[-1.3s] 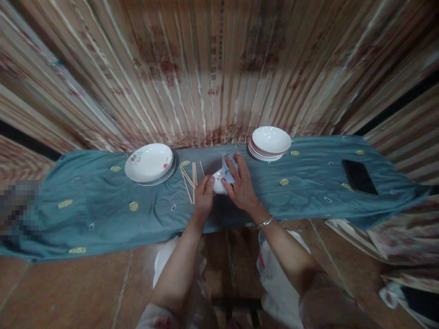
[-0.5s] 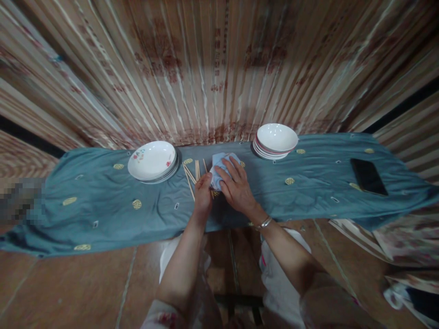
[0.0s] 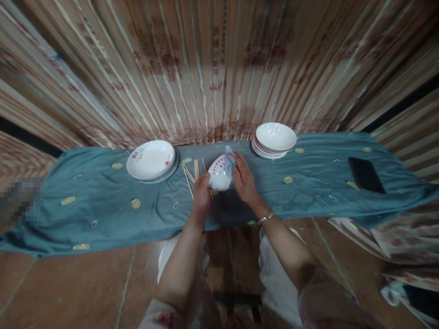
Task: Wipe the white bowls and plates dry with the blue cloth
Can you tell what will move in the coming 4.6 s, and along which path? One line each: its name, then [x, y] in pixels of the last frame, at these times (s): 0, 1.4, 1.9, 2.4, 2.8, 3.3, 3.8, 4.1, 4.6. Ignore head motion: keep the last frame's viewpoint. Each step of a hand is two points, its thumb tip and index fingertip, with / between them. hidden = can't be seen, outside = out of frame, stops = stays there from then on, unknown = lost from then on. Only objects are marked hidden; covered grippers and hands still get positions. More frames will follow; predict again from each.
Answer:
light blue wiping cloth: [230, 164] [239, 164] [236, 165] [244, 164] [242, 168] [239, 173] [235, 179] [230, 188] [222, 182]
left hand: [212, 172]/[215, 174] [210, 173]/[217, 171] [215, 173]/[220, 171] [212, 173]/[218, 172] [208, 174]/[214, 170] stops
right hand: [234, 168]/[228, 156] [244, 164]/[238, 157] [239, 171]/[233, 157] [246, 165]/[240, 158] [245, 168]/[240, 161] [239, 177]/[237, 168] [231, 190]/[236, 175] [225, 204]/[230, 183] [220, 205]/[214, 191]

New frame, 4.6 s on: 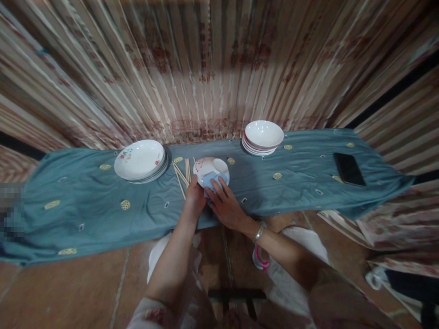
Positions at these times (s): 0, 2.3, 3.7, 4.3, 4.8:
white bowl with red and blue pattern: [210, 171] hidden [218, 174] [213, 176] [211, 176]
light blue wiping cloth: [213, 180] [231, 165] hidden [230, 172] [228, 173]
right hand: [211, 203]/[205, 189] [235, 163]/[227, 155] unknown

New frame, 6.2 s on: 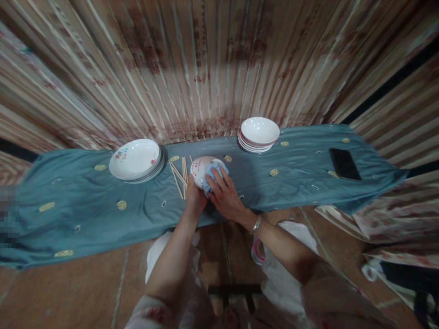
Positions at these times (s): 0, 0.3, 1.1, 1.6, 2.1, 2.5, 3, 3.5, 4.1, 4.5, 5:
light blue wiping cloth: [214, 175] [216, 172] [219, 170] [224, 167] [227, 166] [227, 168] [225, 171] [222, 174] [217, 178] [211, 180] [210, 176]
right hand: [210, 193]/[205, 178] [212, 189]/[208, 173] [219, 180]/[215, 165] [226, 172]/[222, 159] [232, 168]/[229, 159] [231, 169]/[227, 163] [227, 175]/[226, 165] [222, 180]/[225, 166] [214, 190]/[220, 169] [209, 196]/[207, 178] [209, 192]/[202, 179]

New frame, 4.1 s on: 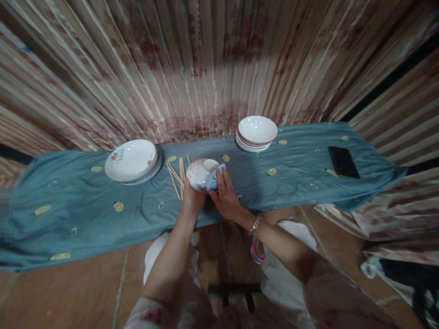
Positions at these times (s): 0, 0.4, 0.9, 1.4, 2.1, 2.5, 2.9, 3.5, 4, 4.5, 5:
white bowl with red and blue pattern: [203, 175] [204, 173] [207, 170] [209, 170] [216, 171] [216, 172] [213, 173] [208, 174] stops
light blue wiping cloth: [214, 178] [208, 181] [207, 177] [212, 172] [226, 161] [229, 159] [230, 160] [225, 165] [222, 168] [221, 172] [219, 176]
left hand: [188, 175]/[199, 166] [188, 176]/[199, 167] [191, 174]/[202, 167] [197, 172]/[206, 163] [201, 171]/[209, 163] [200, 170]/[207, 163] unknown
right hand: [211, 191]/[217, 170] [206, 197]/[204, 179] [206, 193]/[199, 179] [212, 179]/[207, 165] [230, 158]/[223, 153] [234, 157]/[226, 156] [233, 159]/[226, 159] unknown

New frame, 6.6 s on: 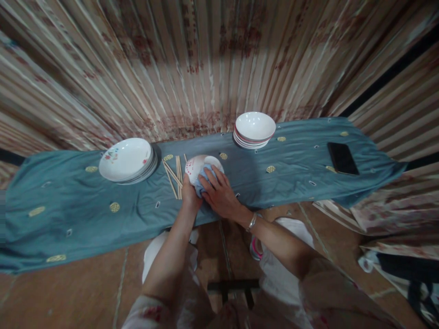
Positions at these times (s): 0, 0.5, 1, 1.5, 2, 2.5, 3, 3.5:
light blue wiping cloth: [204, 178] [208, 174] [213, 168] [213, 170] [211, 176] [214, 171] [219, 173] [220, 167]
right hand: [203, 193]/[198, 178] [206, 184]/[202, 168] [216, 175]/[212, 162] [218, 179]/[212, 168] [214, 183]/[206, 170] [216, 178]/[210, 166] [221, 171]/[218, 160] [228, 155]/[225, 153]

